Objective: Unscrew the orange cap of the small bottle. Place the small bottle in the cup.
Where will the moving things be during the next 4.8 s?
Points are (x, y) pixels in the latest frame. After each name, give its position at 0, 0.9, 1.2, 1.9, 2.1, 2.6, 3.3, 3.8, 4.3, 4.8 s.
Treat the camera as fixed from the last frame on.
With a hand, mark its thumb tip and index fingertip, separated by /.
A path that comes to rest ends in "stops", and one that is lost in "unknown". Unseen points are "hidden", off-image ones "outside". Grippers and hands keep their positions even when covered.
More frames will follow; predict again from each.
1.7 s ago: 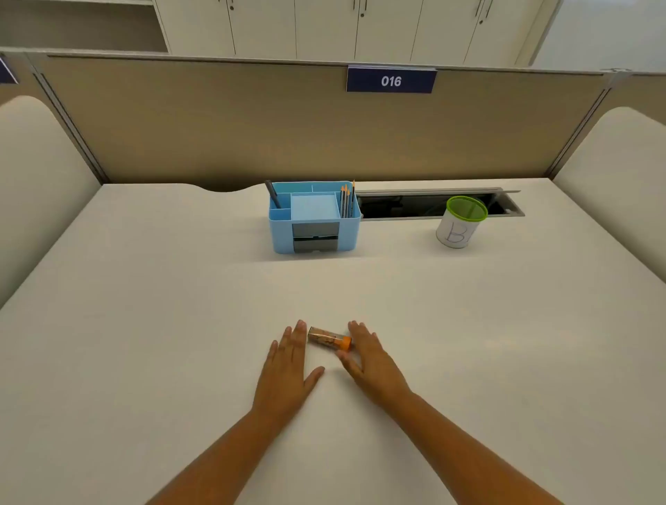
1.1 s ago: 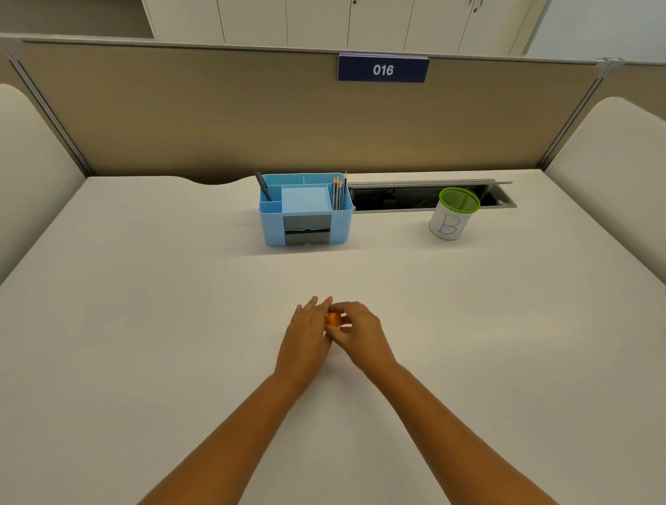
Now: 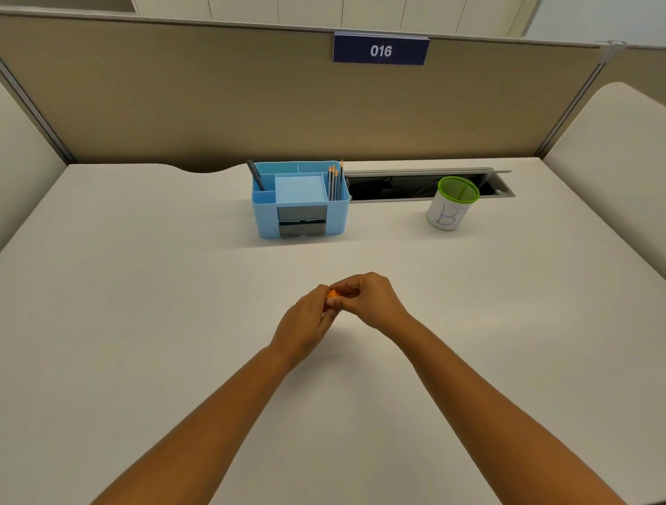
small clear bottle: hidden (326, 297) (331, 295) (384, 257) (402, 260) (446, 236) (493, 179) (485, 182) (480, 177) (480, 177)
orange bottle cap: (332, 297) (354, 304) (350, 312) stops
left hand: (339, 301)/(335, 299) (331, 299)/(328, 290) (337, 297)/(333, 287) (387, 256)/(385, 244) (407, 259)/(406, 246) (391, 274)/(374, 253) (356, 305)/(332, 291) (370, 310)/(339, 299) stops
right hand: (327, 297)/(329, 285) (345, 307)/(354, 300) (343, 317)/(350, 307) (391, 265)/(375, 266) (413, 263)/(387, 261) (449, 232)/(441, 231) (497, 173)/(499, 179) (485, 174)/(500, 174) (479, 170)/(495, 165) (479, 172)/(494, 165)

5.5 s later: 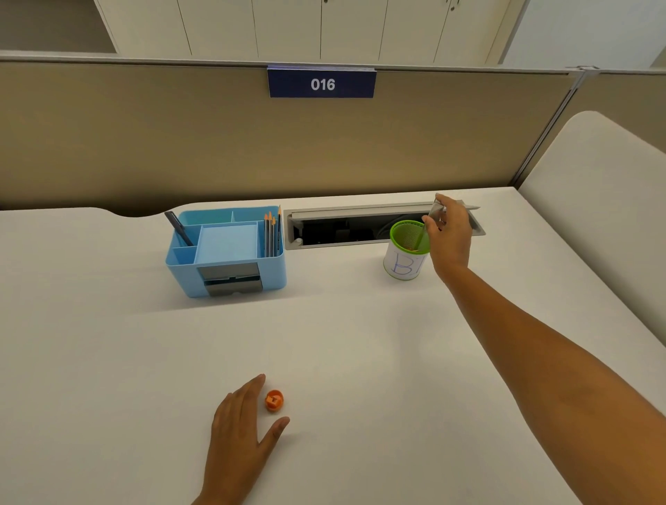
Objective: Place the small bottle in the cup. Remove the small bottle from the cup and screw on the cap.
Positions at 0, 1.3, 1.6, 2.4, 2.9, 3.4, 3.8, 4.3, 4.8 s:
small clear bottle: (433, 212) (424, 223) (391, 252) (270, 393) (260, 388) (252, 389) (250, 396) (248, 393) (253, 360)
orange bottle cap: (274, 401) (274, 401) (274, 401) (251, 410) (229, 406) (213, 391) (216, 396) (216, 395) (224, 364)
left hand: (287, 409)/(264, 380) (286, 408)/(264, 381) (293, 414)/(268, 380) (264, 419)/(259, 398) (242, 408)/(235, 393) (216, 395)/(226, 368) (218, 393)/(233, 376) (216, 390)/(230, 378) (217, 357)/(215, 363)
right hand: (427, 217)/(440, 194) (417, 224)/(429, 203) (388, 248)/(407, 233) (264, 394)/(277, 365) (257, 396)/(273, 363) (267, 404)/(270, 378) (263, 412)/(265, 387) (261, 404)/(263, 380) (267, 365)/(274, 349)

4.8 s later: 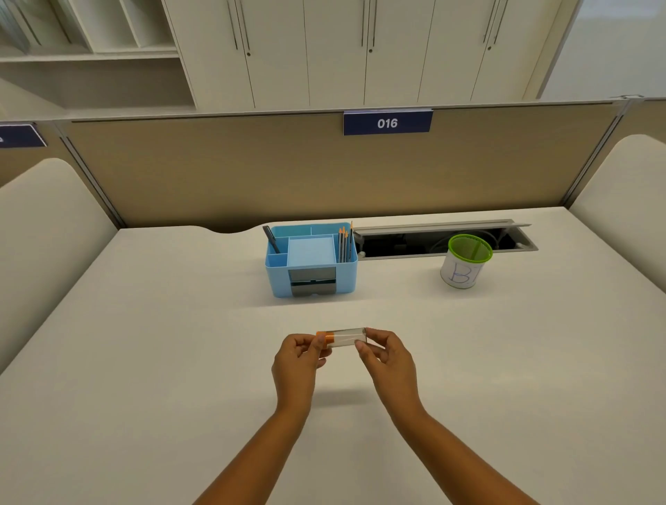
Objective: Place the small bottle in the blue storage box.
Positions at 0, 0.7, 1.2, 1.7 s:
small clear bottle: (348, 336) (324, 258) (318, 250) (321, 258)
orange bottle cap: (325, 338) (303, 260) (300, 251) (303, 258)
left hand: (320, 332)/(318, 337) (293, 258)/(294, 257) (299, 251)/(296, 248) (308, 267)/(295, 256)
right hand: (359, 340)/(364, 329) (335, 268)/(343, 248) (331, 261)/(336, 244) (331, 266)/(335, 251)

